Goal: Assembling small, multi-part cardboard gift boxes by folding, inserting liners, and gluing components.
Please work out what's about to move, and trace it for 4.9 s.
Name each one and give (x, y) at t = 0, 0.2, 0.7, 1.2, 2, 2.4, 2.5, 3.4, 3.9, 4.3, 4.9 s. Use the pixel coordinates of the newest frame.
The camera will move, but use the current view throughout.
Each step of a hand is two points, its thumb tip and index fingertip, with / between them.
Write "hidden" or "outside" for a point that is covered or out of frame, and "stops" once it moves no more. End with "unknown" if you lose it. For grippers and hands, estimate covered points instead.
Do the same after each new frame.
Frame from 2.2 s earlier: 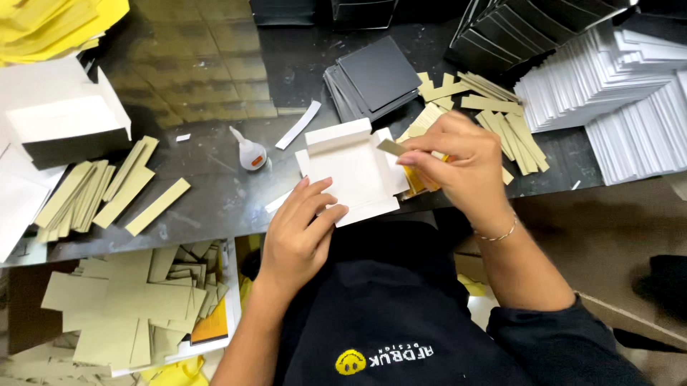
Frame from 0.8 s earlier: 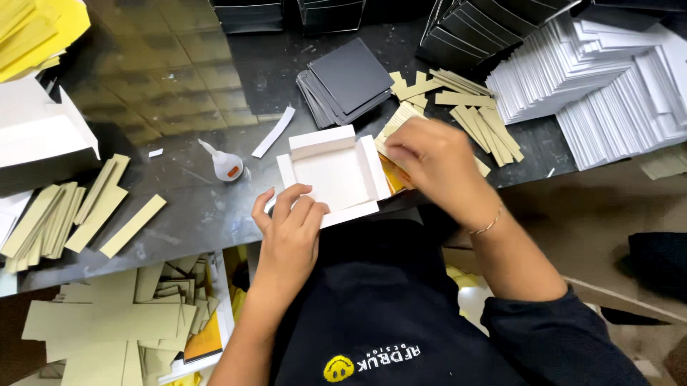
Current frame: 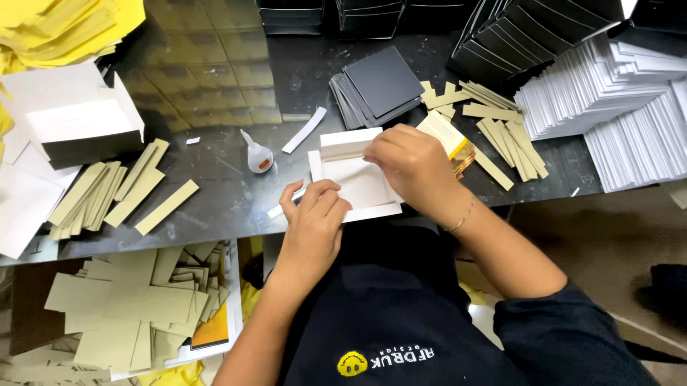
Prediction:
tan cardboard strip: (350, 157) (343, 154) (442, 95) hidden hidden hidden hidden hidden hidden hidden hidden
tan cardboard strip: (493, 168) (493, 168) (489, 168) (486, 167) (341, 153) (341, 153) (340, 154) (355, 161) stops
small bunch of tan cardboard strips: (135, 169) (135, 169) (135, 169) (135, 169) (135, 169) (135, 169) (135, 169) (134, 165) (140, 165) (361, 221) (364, 204)
left hand: (341, 213)/(345, 215) (340, 212)/(345, 216) (342, 215)/(346, 216) (344, 210)/(348, 213) (340, 210)/(346, 214) (337, 211)/(344, 218) (333, 211)/(340, 217) (128, 193)/(124, 179) (119, 189)/(124, 187) (348, 224)/(341, 225) (342, 204)/(347, 205)
right hand: (366, 151)/(369, 158) (360, 150)/(363, 157) (453, 111)/(458, 113) (496, 180)/(501, 177) (359, 155)/(360, 161) (358, 147)/(350, 137) (361, 151)/(348, 140) (429, 159)/(431, 152) (435, 185)/(434, 184) (356, 221)/(350, 216) (380, 176)/(378, 186)

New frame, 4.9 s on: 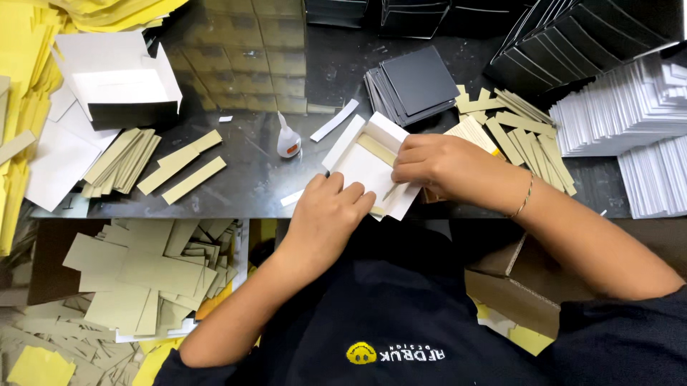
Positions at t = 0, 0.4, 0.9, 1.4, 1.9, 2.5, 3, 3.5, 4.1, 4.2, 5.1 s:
small black and white cardboard box: (371, 168) (371, 177) (378, 188) (373, 182) (370, 183) (370, 181) (365, 183) (366, 182) (368, 181) (367, 181) (376, 181)
small bunch of tan cardboard strips: (384, 199) (371, 198) (370, 199) (390, 182) (390, 187) (369, 204) (357, 218) (367, 211) hidden hidden (362, 196)
left hand: (363, 197)/(367, 199) (354, 196)/(347, 209) (347, 192)/(331, 211) (348, 186)/(329, 205) (342, 186)/(330, 201) (346, 191)/(323, 203) (344, 194)/(323, 203) (342, 191)/(324, 202) (344, 191)/(325, 202) (343, 192)/(325, 203) (336, 176)/(370, 144)
right hand: (405, 174)/(402, 183) (386, 186)/(389, 187) (378, 191)/(383, 192) (395, 178)/(399, 181) (390, 181)/(395, 183) (386, 198)/(387, 198) (379, 211)/(389, 216) (389, 199)/(401, 209) (365, 223)/(357, 220) (365, 222)/(358, 221) (402, 177)/(373, 175)

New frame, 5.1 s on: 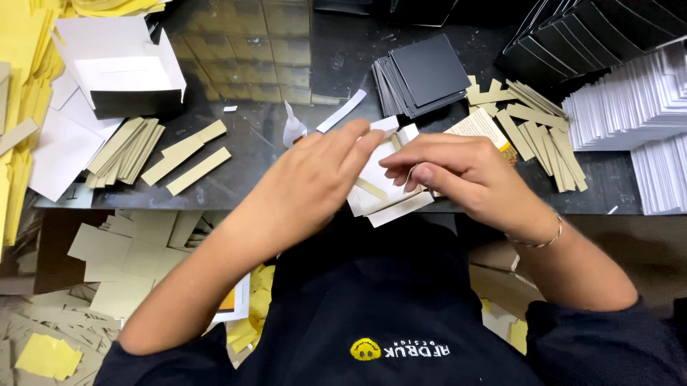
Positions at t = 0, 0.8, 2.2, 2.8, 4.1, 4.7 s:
small black and white cardboard box: (384, 174) (382, 175) (381, 179) (370, 181) (373, 172) (367, 166)
small bunch of tan cardboard strips: (371, 189) (362, 145) (354, 154) hidden (358, 137) (358, 137)
left hand: (344, 168)/(380, 135) (330, 207)/(347, 177) (337, 175)/(339, 189) (325, 166)/(349, 169) (372, 213)/(362, 215) (355, 204)/(354, 201)
right hand: (413, 169)/(383, 167) (385, 134)/(377, 136) (364, 142)/(356, 133) (367, 149)/(368, 132) (402, 153)/(386, 153) (437, 169)/(397, 166)

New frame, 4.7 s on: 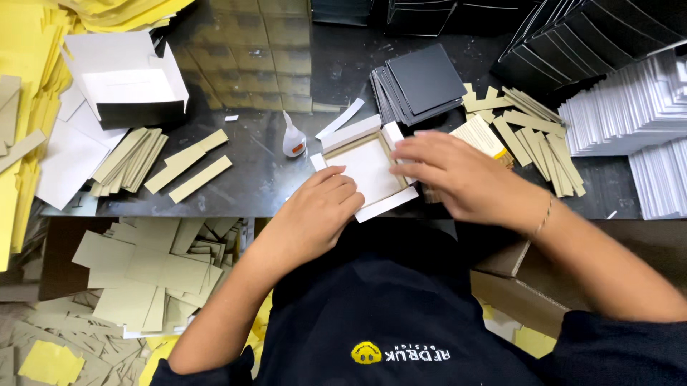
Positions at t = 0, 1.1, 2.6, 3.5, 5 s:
small black and white cardboard box: (365, 172) (362, 162) (359, 158) (385, 172) (363, 172)
left hand: (354, 209)/(353, 206) (361, 204)/(359, 187) (368, 196)/(355, 195) (357, 179)/(357, 185) (358, 209)/(355, 199)
right hand: (435, 174)/(395, 171) (373, 197)/(376, 184) (377, 187)/(383, 189) (409, 198)/(397, 201) (371, 205)/(375, 191)

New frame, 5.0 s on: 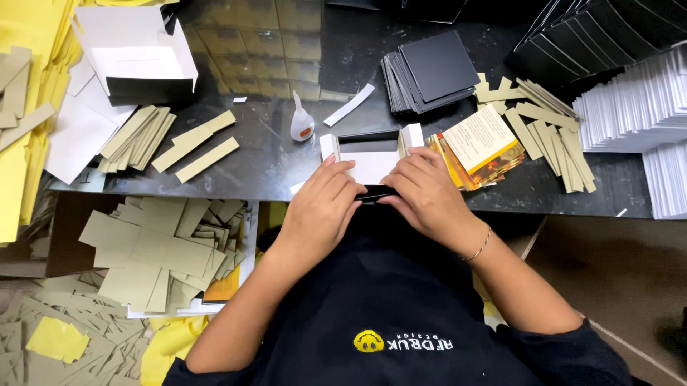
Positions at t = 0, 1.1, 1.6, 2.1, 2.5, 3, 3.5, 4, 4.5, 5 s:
small black and white cardboard box: (371, 163) (382, 176) (379, 175) (378, 167) (379, 167) (379, 166) (381, 168) (386, 187) (391, 185) (387, 177)
left hand: (364, 199)/(362, 189) (358, 205)/(366, 202) (364, 219)/(361, 203) (365, 198)/(374, 195) (373, 213)/(373, 195) (374, 206)/(370, 198) (376, 206)/(357, 202) (357, 179)/(363, 168) (381, 217)/(378, 206) (378, 205)/(385, 195)
right hand: (377, 197)/(383, 182) (401, 192)/(405, 184) (403, 227)/(410, 204) (397, 187)/(400, 186) (393, 207)/(397, 188) (391, 203)/(398, 190) (394, 199)/(395, 198) (436, 181)/(414, 178) (417, 206)/(418, 193) (409, 186)/(411, 187)

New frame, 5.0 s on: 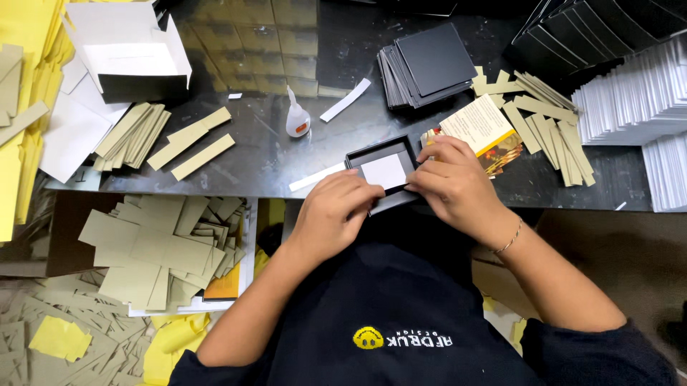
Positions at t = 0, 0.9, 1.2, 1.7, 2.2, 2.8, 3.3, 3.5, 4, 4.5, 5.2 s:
small black and white cardboard box: (384, 174) (389, 174) (393, 173) (387, 167) (385, 166) (384, 164) (361, 161) (365, 167) (361, 164) stops
small glue bottle: (297, 120) (297, 120) (297, 120) (297, 120) (297, 120) (297, 120) (297, 120) (297, 120) (387, 118) (402, 178) (413, 160)
left hand: (376, 201)/(382, 192) (381, 213)/(376, 205) (384, 208)/(380, 201) (385, 203)/(376, 190) (383, 200)/(369, 199) (383, 198)/(382, 197) (365, 195)/(372, 190) (373, 199)/(378, 195) (375, 196)/(373, 192) (370, 195)/(353, 193) (367, 201)/(343, 199)
right hand: (407, 182)/(409, 183) (403, 187)/(410, 190) (405, 185)/(410, 189) (409, 198)/(412, 191) (399, 194)/(401, 194) (403, 195)/(402, 196) (348, 131)/(355, 99) (304, 137)/(309, 72) (372, 123)/(378, 98) (388, 163)/(395, 170) (410, 137)/(410, 145)

